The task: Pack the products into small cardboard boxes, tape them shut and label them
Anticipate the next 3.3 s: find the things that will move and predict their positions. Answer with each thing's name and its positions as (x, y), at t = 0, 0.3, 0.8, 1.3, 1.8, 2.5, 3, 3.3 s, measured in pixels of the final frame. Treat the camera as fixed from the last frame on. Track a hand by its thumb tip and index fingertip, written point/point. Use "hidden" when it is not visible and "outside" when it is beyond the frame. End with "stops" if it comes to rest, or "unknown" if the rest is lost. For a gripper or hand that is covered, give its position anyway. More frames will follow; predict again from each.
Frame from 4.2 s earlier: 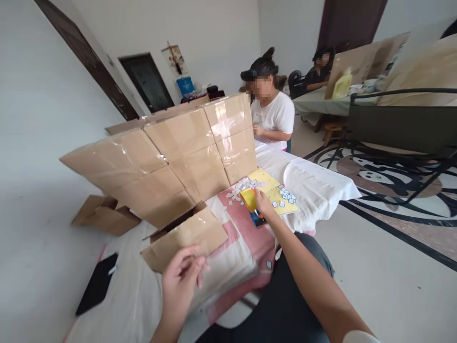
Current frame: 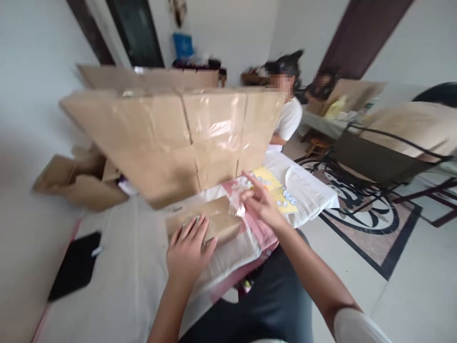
small taped cardboard box: (204, 225) (196, 227) (189, 224) (193, 221) (196, 221) (200, 219) (203, 224) (204, 225)
strip of clear tape: (236, 198) (216, 217) (204, 221) (201, 220) (202, 222) (210, 214) stops
left hand: (213, 240)/(208, 223) (212, 241)/(203, 219) (211, 239)/(196, 214) (210, 239)/(211, 222) (211, 240)/(213, 227) (210, 237)/(220, 226) (211, 240)/(226, 222) (215, 239)/(227, 221)
right hand: (239, 201)/(240, 174) (214, 218)/(205, 193) (213, 222)/(201, 197) (213, 220)/(197, 200) (210, 209)/(202, 188) (259, 196)/(258, 193) (291, 197)/(289, 195) (286, 200)/(283, 196)

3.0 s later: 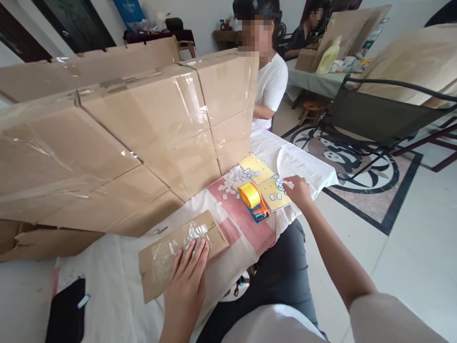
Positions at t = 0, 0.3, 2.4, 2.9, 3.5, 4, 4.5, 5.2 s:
small taped cardboard box: (182, 253) (184, 254) hidden hidden (221, 245) stops
small white label: hidden hidden hidden hidden hidden (280, 173) (286, 173) (312, 178)
right hand: (285, 187)/(283, 184) (281, 189)/(278, 184) (279, 179)/(273, 179) (278, 175)/(274, 176) (282, 179)/(276, 178) (284, 176)/(280, 173) (286, 174)/(286, 168) (313, 183)/(308, 183)

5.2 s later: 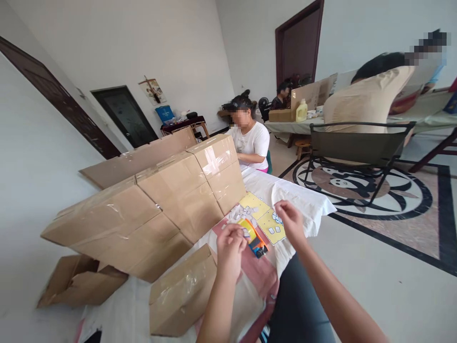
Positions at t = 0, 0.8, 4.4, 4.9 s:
small taped cardboard box: (182, 291) (194, 283) (260, 177) (260, 177)
small white label: (276, 206) (221, 263) hidden hidden
small cardboard box with rounded tabs: (82, 282) (82, 282) (65, 279) (66, 279)
purple tissue pack: hidden hidden (112, 267) (116, 258)
left hand: (240, 228)/(240, 230) (174, 279)/(165, 273) (72, 291)/(76, 285) (87, 298)/(83, 278)
right hand: (275, 209)/(275, 210) (223, 261)/(224, 266) (114, 296)/(111, 282) (104, 281)/(108, 264)

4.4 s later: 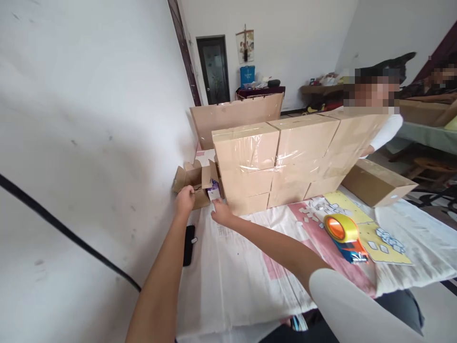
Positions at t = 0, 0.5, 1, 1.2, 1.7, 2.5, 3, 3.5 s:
small cardboard box with rounded tabs: (193, 184) (191, 184) (189, 185) (187, 192) (178, 247) (252, 260) (279, 263) (311, 266)
purple tissue pack: (214, 192) (215, 187) (211, 187) (208, 215) (224, 231) (324, 216) (353, 246) (336, 257)
left hand: (194, 194)/(196, 191) (199, 204)/(198, 189) (198, 202)/(194, 196) (192, 204)/(189, 202) (188, 283)/(180, 277) (237, 297)/(236, 289) unknown
right hand: (214, 213)/(211, 202) (205, 198)/(207, 188) (203, 194)/(204, 192) (214, 220)/(211, 222) (225, 236)/(231, 214) (347, 221)/(315, 213) (408, 250)/(371, 231) (370, 272)/(358, 261)

